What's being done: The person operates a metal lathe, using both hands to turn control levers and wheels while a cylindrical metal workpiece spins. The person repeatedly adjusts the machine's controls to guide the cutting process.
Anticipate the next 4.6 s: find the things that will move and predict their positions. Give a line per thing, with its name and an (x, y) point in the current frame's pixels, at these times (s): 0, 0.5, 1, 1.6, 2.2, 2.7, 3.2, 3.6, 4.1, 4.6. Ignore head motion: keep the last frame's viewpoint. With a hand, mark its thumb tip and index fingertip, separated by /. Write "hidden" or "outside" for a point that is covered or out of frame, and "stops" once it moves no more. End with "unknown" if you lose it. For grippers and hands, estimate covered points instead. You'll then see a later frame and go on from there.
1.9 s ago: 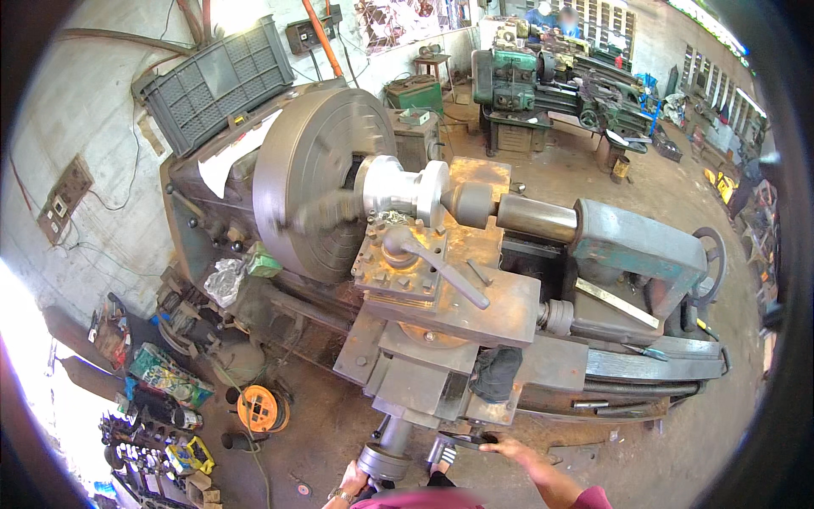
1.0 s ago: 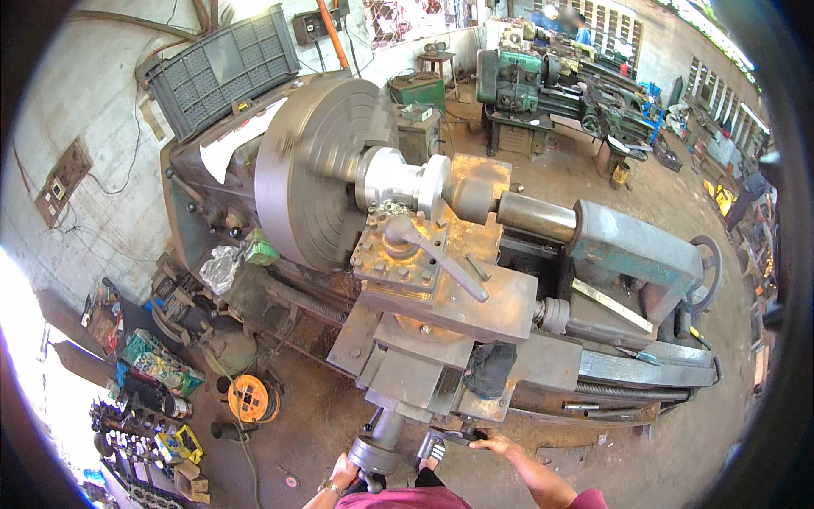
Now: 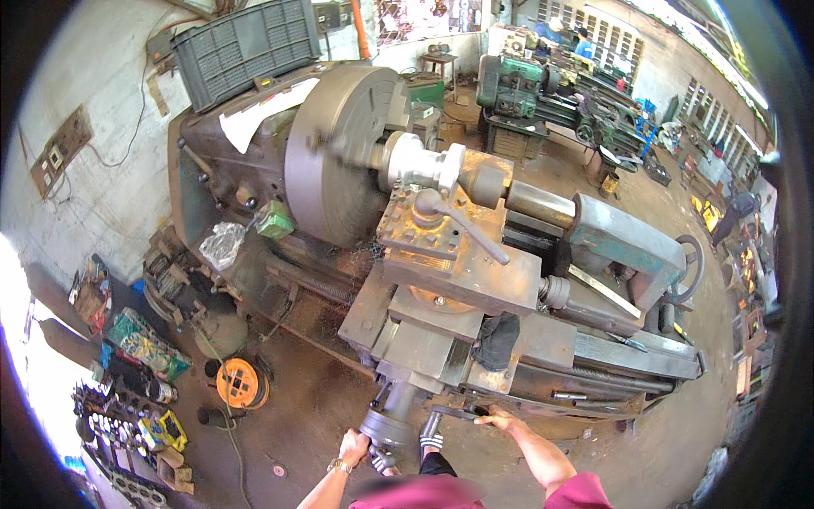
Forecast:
cross-slide crank with round metal dial: (385, 431) (372, 426) (364, 429) stops
left hand: (368, 442)/(362, 449) (357, 435)/(358, 445) (351, 434)/(350, 440) (351, 434)/(347, 437) (357, 434)/(357, 446) (357, 436)/(354, 446) stops
right hand: (474, 424)/(474, 410) (468, 421)/(465, 412) (462, 420)/(460, 413) (461, 419)/(461, 412) (465, 423)/(461, 414) (461, 422)/(463, 419) (463, 422)/(461, 417) (461, 424)/(462, 424) (460, 416)/(457, 412) (460, 418)/(459, 412)

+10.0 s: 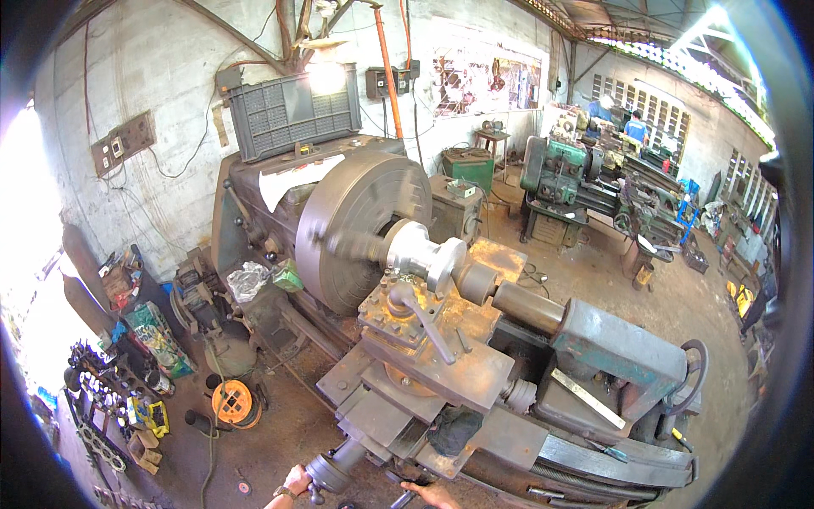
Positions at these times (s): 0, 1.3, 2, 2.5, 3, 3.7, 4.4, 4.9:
left hand: (312, 472)/(309, 480) (312, 494)/(307, 474) (315, 492)/(309, 473) (316, 492)/(308, 474) (317, 490)/(308, 475) (322, 489)/(310, 478) (330, 501)/(324, 496) outside/(305, 508)
right hand: (405, 485)/(412, 482) (409, 486)/(414, 481) (409, 486)/(412, 483) (408, 488)/(413, 485) (413, 491)/(418, 487) (421, 487)/(425, 492) stops

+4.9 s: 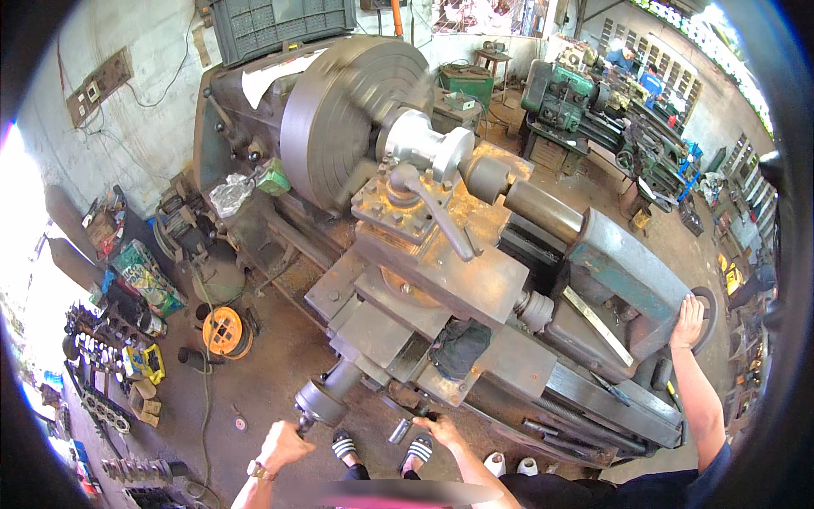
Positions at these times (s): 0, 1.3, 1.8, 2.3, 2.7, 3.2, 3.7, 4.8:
carriage handwheel with metal handle: (406, 412) (408, 416) (417, 419) stops
thin metal spindle control lever: (271, 279) (271, 279) (271, 279) (271, 279) (271, 279) (271, 279) (280, 225) (283, 215)
left hand: (309, 446)/(298, 444) (313, 425)/(304, 418) (304, 414)/(303, 415) (304, 414)/(304, 413) (312, 421)/(308, 418) (295, 362)/(299, 357) (269, 214)/(261, 204) (268, 209)/(265, 196)
right hand: (416, 421)/(421, 425) (372, 407)/(369, 410) (419, 447)/(417, 453) (412, 445)/(414, 450) (444, 454)/(447, 453) (454, 449)/(456, 447) (373, 479)/(379, 474) (387, 489)/(386, 487)

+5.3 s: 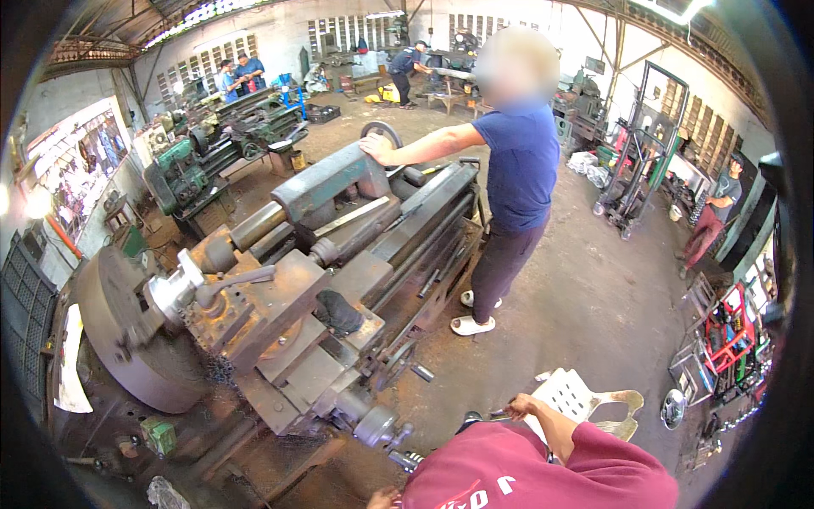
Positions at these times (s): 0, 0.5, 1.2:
left hand: (394, 493)/(393, 488) (334, 432)/(325, 434) (345, 441)/(347, 446)
right hand: (501, 410)/(506, 416) (500, 405)/(501, 408) (534, 426)/(534, 433)

